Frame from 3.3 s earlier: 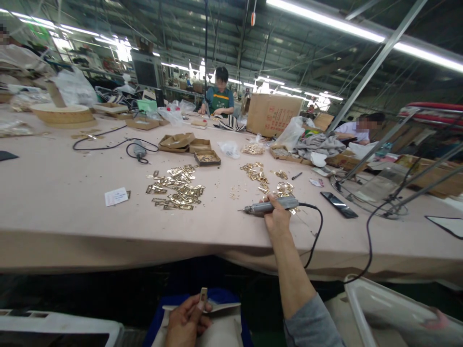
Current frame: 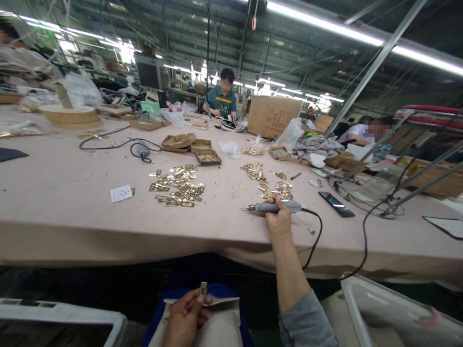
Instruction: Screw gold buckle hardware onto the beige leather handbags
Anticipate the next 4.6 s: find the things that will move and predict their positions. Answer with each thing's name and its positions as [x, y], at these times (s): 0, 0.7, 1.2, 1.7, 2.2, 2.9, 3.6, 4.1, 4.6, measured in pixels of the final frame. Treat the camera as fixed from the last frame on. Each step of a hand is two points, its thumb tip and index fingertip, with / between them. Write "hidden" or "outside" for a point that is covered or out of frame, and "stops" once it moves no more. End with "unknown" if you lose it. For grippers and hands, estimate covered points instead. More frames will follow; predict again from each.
grey electric screwdriver: [274, 207] [274, 207] [258, 201] [258, 204] [260, 206] [267, 218] [235, 283] [226, 290] [199, 300]
beige leather handbag: [215, 325] [210, 330] [210, 328] [207, 328] [207, 328] outside outside outside hidden
right hand: [276, 196]/[279, 198] [276, 196]/[280, 199] [259, 191]/[264, 193] [258, 193]/[264, 195] [261, 194]/[266, 196] [268, 208]/[273, 207] [225, 275]/[233, 266] [212, 288]/[220, 276] [181, 320]/[180, 312]

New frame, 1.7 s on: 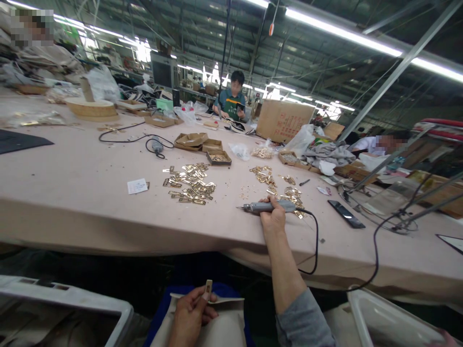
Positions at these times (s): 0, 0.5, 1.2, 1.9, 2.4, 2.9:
grey electric screwdriver: [269, 207] [271, 209] [281, 221] [247, 283] [238, 290] [213, 296]
beige leather handbag: [216, 326] [215, 326] outside outside outside hidden
right hand: [270, 196]/[275, 198] [273, 198]/[278, 200] [282, 211]/[287, 212] [237, 275]/[244, 266] [225, 286]/[232, 275] [196, 314]/[195, 306]

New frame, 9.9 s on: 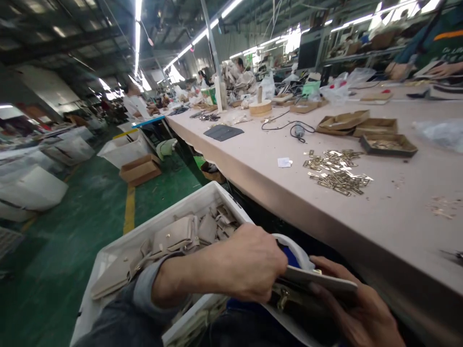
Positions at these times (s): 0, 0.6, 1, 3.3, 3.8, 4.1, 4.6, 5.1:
beige leather handbag: [300, 299] [335, 311] [347, 311] hidden hidden hidden [353, 315] [348, 311]
gold buckle piece: hidden hidden hidden hidden outside outside [442, 287] [362, 276]
left hand: [271, 278]/[265, 279] [372, 267]/[361, 276] [379, 280]/[369, 276] unknown
right hand: [314, 291]/[312, 260] [375, 311]/[368, 305] [375, 306]/[369, 302] outside outside outside [445, 296]/[438, 285] [363, 277]/[359, 272]

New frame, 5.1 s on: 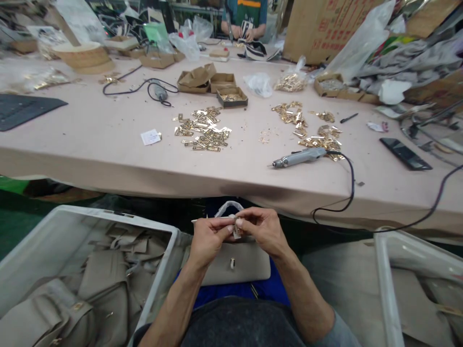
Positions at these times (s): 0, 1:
gold buckle piece: [237, 221] [236, 236]

